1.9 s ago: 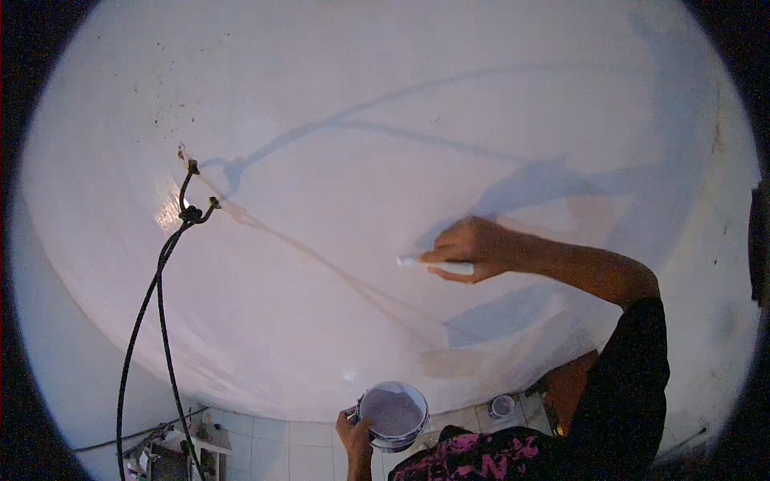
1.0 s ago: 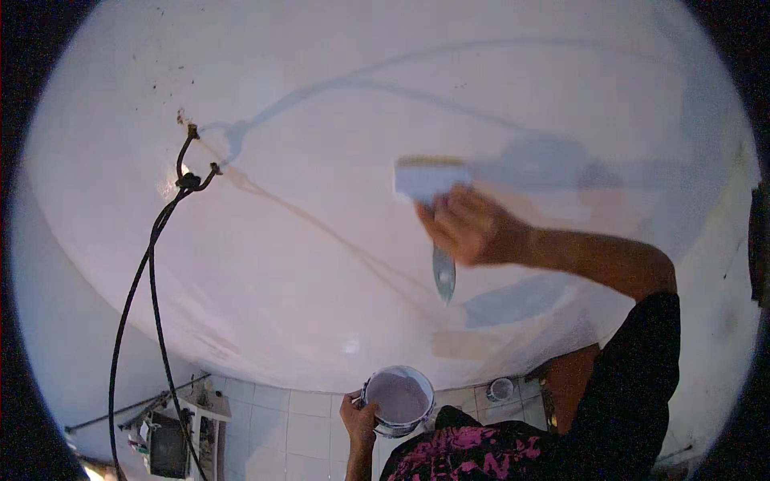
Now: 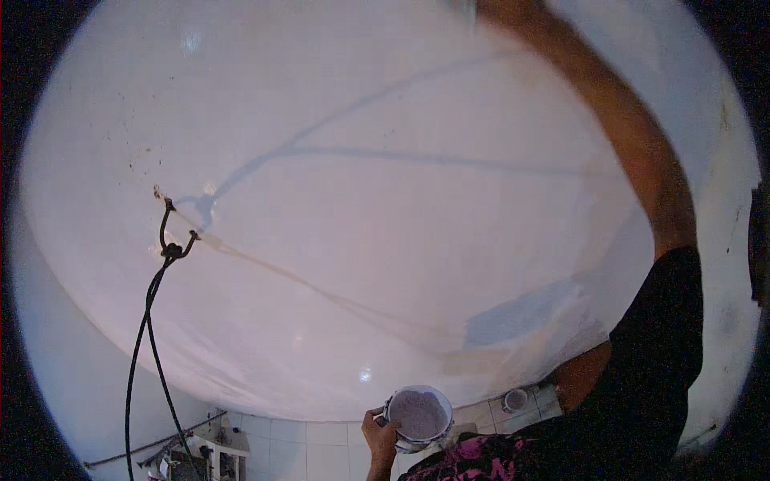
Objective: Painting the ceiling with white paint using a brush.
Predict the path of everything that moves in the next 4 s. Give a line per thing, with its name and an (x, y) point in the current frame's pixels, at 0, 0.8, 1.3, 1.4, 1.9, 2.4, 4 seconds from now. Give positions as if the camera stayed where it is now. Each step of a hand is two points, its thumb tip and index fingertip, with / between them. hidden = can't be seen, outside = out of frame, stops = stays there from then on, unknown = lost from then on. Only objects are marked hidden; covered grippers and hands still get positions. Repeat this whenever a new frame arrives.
wide white paintbrush: (467, 10) (439, 214) (365, 193) (345, 188) (235, 163) (227, 199) hidden
small paint bucket with wire handle: (419, 416) (441, 407) (433, 414) (433, 417) (423, 424) (433, 418) (447, 408)
left hand: (397, 422)/(384, 412) (421, 411)/(407, 400) (411, 422)/(397, 411) (410, 425)/(395, 413) (395, 425)/(386, 419) (410, 425)/(397, 419) (427, 412)/(412, 406)
right hand: outside (453, 219)/(440, 209) unknown

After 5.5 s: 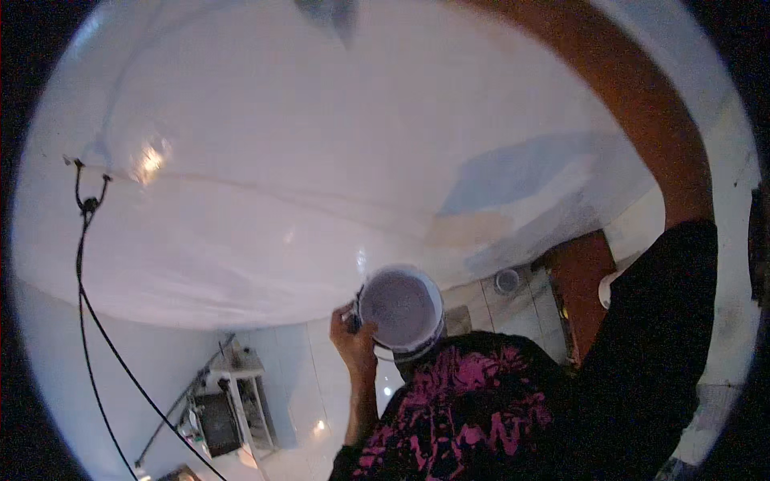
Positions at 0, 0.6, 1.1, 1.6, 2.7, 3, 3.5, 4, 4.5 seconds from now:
wide white paintbrush: (331, 12) (425, 279) (388, 310) (379, 301) (374, 326) (380, 296) (371, 297) (370, 322) (384, 328)
small paint bucket with wire handle: (401, 311) (378, 319) (380, 310) (380, 307) (383, 309) (382, 307) (380, 309) (384, 317) (387, 321)
left hand: (370, 324)/(356, 305) (352, 332)/(337, 312) (354, 321)/(340, 308) (356, 315)/(340, 308) (355, 314)/(339, 307) (355, 315)/(339, 306) (351, 314)/(338, 305) (353, 312)/(345, 300) (357, 308)/(348, 301)
right hand: outside (423, 273)/(416, 269) (380, 306)/(376, 305) (372, 307)/(373, 298) (386, 336)/(370, 327) (384, 310)/(373, 298) (370, 304)/(368, 287) (382, 331)/(365, 322) (397, 327)/(384, 323)

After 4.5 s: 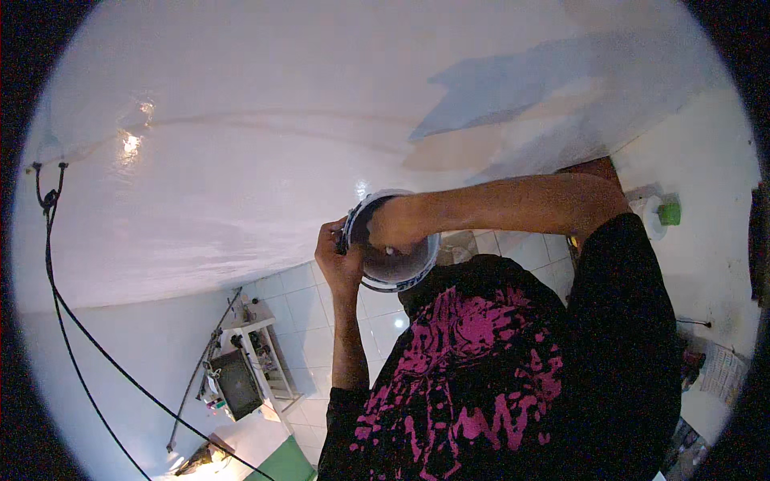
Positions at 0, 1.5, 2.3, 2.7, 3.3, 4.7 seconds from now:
wide white paintbrush: (389, 249) (387, 247) (407, 260) (420, 259) (396, 264) (399, 240)
right hand: (402, 246)/(388, 243) (401, 253)/(385, 243) (416, 260)/(401, 259) (424, 257)/(415, 253) (412, 267)/(398, 263) (415, 265)/(405, 256)

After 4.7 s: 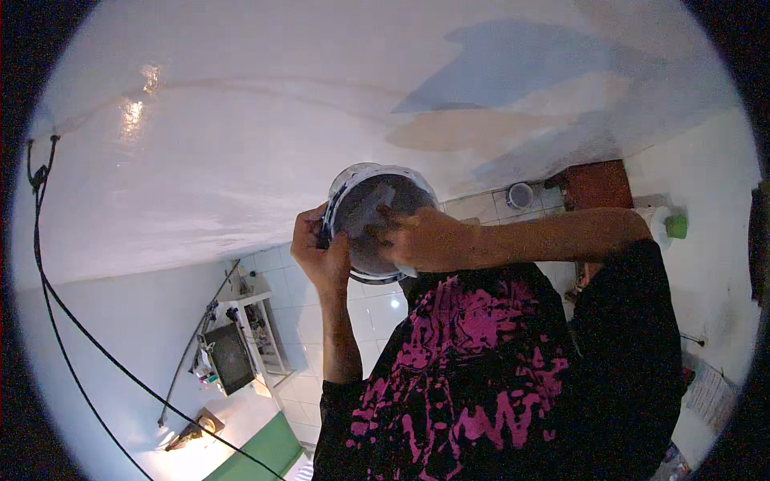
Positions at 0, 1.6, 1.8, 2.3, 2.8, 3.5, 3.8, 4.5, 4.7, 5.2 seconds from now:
wide white paintbrush: (387, 228) (379, 259) (370, 256) (368, 255) (369, 228) (378, 185) (375, 179) (355, 214) (350, 216) (359, 240)
left hand: (337, 229)/(327, 207) (337, 230)/(327, 209) (336, 227)/(326, 210) (335, 227)/(326, 208) (334, 222)/(325, 204) (352, 215)/(331, 210) (346, 225)/(330, 212) (335, 222)/(325, 215) stops
right hand: (404, 257)/(392, 246) (386, 261)/(382, 252) (379, 257)/(377, 249) (378, 257)/(369, 245) (385, 237)/(375, 222) (367, 202)/(380, 189) (363, 192)/(377, 178) (367, 231)/(352, 217) (369, 233)/(350, 225) (379, 241)/(367, 239)

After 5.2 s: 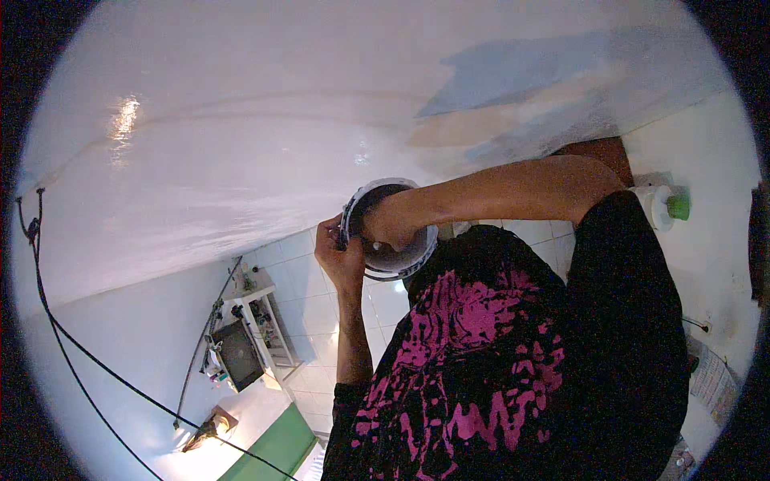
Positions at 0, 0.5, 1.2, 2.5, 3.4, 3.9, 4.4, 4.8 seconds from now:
wide white paintbrush: (377, 244) (386, 241) (381, 241) (393, 242) (421, 224) (467, 217) (449, 205) (426, 212)
small paint bucket with wire handle: (387, 228) (389, 229) (389, 230) (389, 232) (398, 228) (422, 224) (437, 212) (424, 209)
left hand: (352, 225)/(343, 218) (354, 227)/(344, 218) (354, 233)/(343, 217) (354, 235)/(346, 219) (359, 236)/(344, 219) (383, 228)/(370, 210) (396, 215)/(385, 195) (389, 211)/(377, 197)
right hand: (397, 245)/(384, 243) (392, 234)/(387, 230) (398, 239)/(386, 238) (408, 244)/(398, 242) (476, 237)/(464, 237) (526, 234)/(518, 240) (462, 206)/(451, 202) (427, 217)/(415, 215)

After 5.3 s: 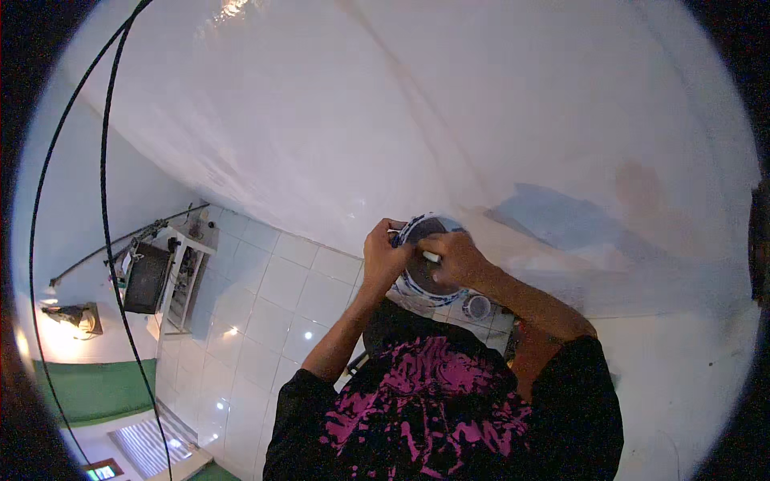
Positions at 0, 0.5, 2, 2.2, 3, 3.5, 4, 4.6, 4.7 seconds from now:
wide white paintbrush: (430, 256) (442, 255) (681, 133) (713, 94) hidden hidden hidden hidden hidden
small paint bucket with wire handle: (432, 257) (437, 263) (529, 226) (553, 200) (552, 159) (500, 193) (474, 212) (420, 228) (413, 227)
left hand: (409, 245)/(405, 232) (410, 250)/(409, 234) (483, 142)/(499, 115) (502, 104)/(512, 84) (495, 82)/(505, 69) (453, 144)/(466, 120) (427, 169)/(435, 140) (381, 199)/(389, 170) (373, 201)/(383, 172)
right hand: (428, 265)/(421, 252) (442, 274)/(435, 263) (710, 91)/(691, 91) unknown

